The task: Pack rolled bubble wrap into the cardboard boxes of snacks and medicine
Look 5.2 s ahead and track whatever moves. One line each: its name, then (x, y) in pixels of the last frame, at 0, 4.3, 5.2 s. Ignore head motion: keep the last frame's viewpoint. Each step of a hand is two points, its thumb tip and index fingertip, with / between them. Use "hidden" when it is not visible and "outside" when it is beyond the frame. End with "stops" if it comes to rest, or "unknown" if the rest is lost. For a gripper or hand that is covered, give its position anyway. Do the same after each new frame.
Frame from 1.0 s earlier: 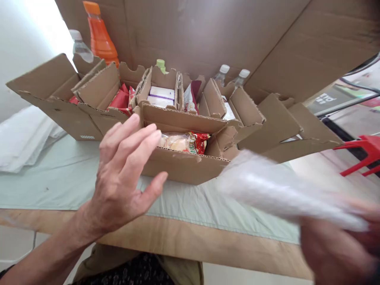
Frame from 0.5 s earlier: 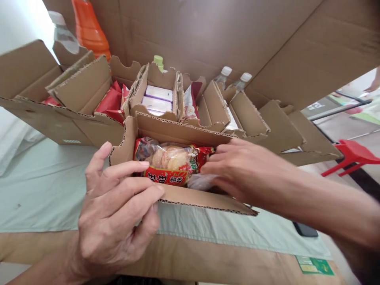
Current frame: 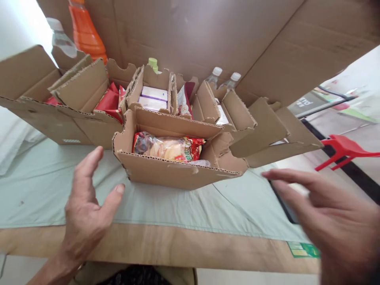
cardboard box with rice cracker packet: (173, 155) (264, 196) (248, 158)
bubble wrap piece: (201, 163) hidden (245, 171)
left hand: (124, 182)/(99, 148) (228, 198)/(223, 170) (217, 183)/(214, 162)
right hand: (269, 181)/(265, 170) (262, 233)/(258, 217) (243, 203)/(248, 189)

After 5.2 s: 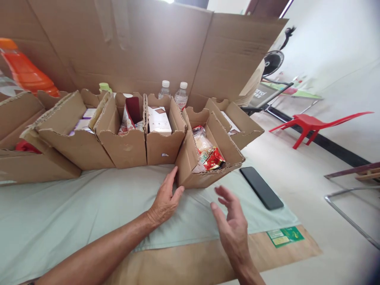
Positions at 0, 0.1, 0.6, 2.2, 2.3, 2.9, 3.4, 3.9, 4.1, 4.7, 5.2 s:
cardboard box with rice cracker packet: (207, 154) (206, 151) (201, 134) (198, 132) stops
cardboard box with white carton: (163, 133) (163, 133) (163, 133) (224, 226) (214, 225) (118, 169) (129, 165) (145, 161) (144, 161) (146, 159) (109, 174)
left hand: (182, 186)/(177, 165) (181, 185)/(177, 166) (182, 195)/(183, 169) (158, 234)/(160, 191) (148, 241)/(149, 199) (77, 212)/(74, 188) (91, 203)/(94, 180) outside outside outside (78, 240)/(72, 257)
right hand: (207, 200)/(211, 184) (196, 206)/(194, 191) (194, 176)/(195, 159) unknown

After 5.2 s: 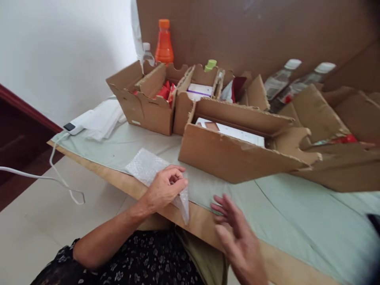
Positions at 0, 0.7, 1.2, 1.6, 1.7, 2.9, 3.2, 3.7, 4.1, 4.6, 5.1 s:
bubble wrap piece: (156, 174) (210, 196) (211, 200) (208, 198) (209, 201) (262, 259) (268, 257) (287, 247) (279, 243) (279, 242) (283, 244)
left hand: (186, 180)/(181, 187) (197, 195)/(202, 195) (180, 180)/(182, 173) (178, 179)/(177, 179) (178, 181)/(177, 177) (218, 249)/(261, 274) (229, 272)/(252, 284) (260, 256)/(273, 255) (248, 249)/(260, 226) (246, 238)/(262, 226) (255, 257)/(266, 247)
right hand: (221, 219)/(225, 196) (231, 207)/(232, 193) (264, 223)/(263, 212) (248, 212)/(247, 212) (254, 217)/(255, 213) outside/(239, 283) outside outside (282, 280)/(295, 269) (284, 274)/(315, 272) outside/(278, 271)

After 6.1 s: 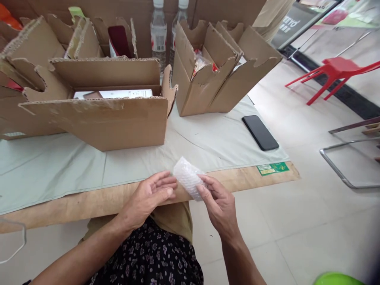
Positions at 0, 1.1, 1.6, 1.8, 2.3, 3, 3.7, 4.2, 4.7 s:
cardboard box with white carton: (110, 107) (113, 100) (107, 100) (105, 98) (96, 98) (93, 96) (115, 125) (136, 147) (191, 128)
bubble wrap piece: (189, 177) (186, 14) (158, 74) (161, 77) (152, 100) (148, 94) (167, 128) (193, 153) (223, 145)
left hand: (175, 186)/(174, 171) (89, 109)/(95, 95) (85, 110)/(94, 105) (83, 110)/(93, 106) (84, 110)/(93, 107) (61, 131)/(14, 91) (89, 161)/(78, 140) (107, 175)/(98, 152) (146, 129)/(147, 104)
right hand: (197, 184)/(193, 177) (182, 31)/outside (175, 74)/(166, 61) (176, 70)/(174, 73) (158, 93)/(162, 104) (168, 80)/(172, 93) (160, 148)/(164, 120) (189, 172)/(196, 142) (202, 177)/(222, 161)

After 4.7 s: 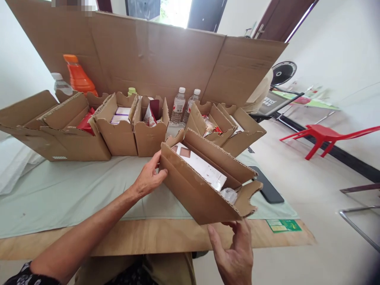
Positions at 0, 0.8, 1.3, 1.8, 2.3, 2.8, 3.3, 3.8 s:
cardboard box with white carton: (205, 178) (196, 160) (187, 141) (185, 132) (180, 124) stops
cardboard box with red and white pouch: (151, 127) (151, 127) (151, 127) (151, 127) (151, 127) (146, 124) (160, 165) (192, 199)
bubble wrap piece: (229, 195) (214, 180) hidden hidden hidden hidden hidden hidden
left hand: (166, 170)/(169, 151) (181, 183)/(177, 161) (174, 174)/(170, 156) (171, 182)/(172, 164) (170, 183)/(175, 169) (170, 186)/(177, 178) (114, 200)/(120, 194) (141, 212)/(145, 198)
right hand: (211, 225)/(230, 210) (202, 194)/(209, 188) (187, 168)/(197, 167) (190, 158)/(193, 161) (182, 162)/(180, 160) (155, 133)/(149, 119) (191, 192)/(179, 191) (206, 241)/(207, 221)

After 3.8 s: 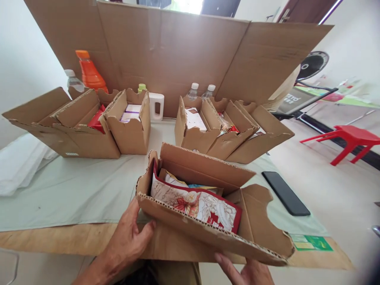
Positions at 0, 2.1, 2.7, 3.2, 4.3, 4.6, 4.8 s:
cardboard box with red and white pouch: (205, 207) (166, 155) stops
bubble wrap piece: hidden (30, 192) (160, 208) (166, 209) (163, 245) (136, 231) (106, 215)
left hand: (149, 217)/(153, 202) (59, 192)/(73, 185) (127, 221)/(135, 213) (142, 216)/(149, 209) (132, 214)/(145, 216) (100, 205)/(109, 206) (85, 186)/(92, 184)
right hand: (220, 255)/(221, 232) (139, 231)/(139, 199) (189, 205)/(199, 187) (193, 219)/(190, 212) (191, 244)/(184, 239) (168, 239)/(155, 242) (127, 248)/(109, 252)

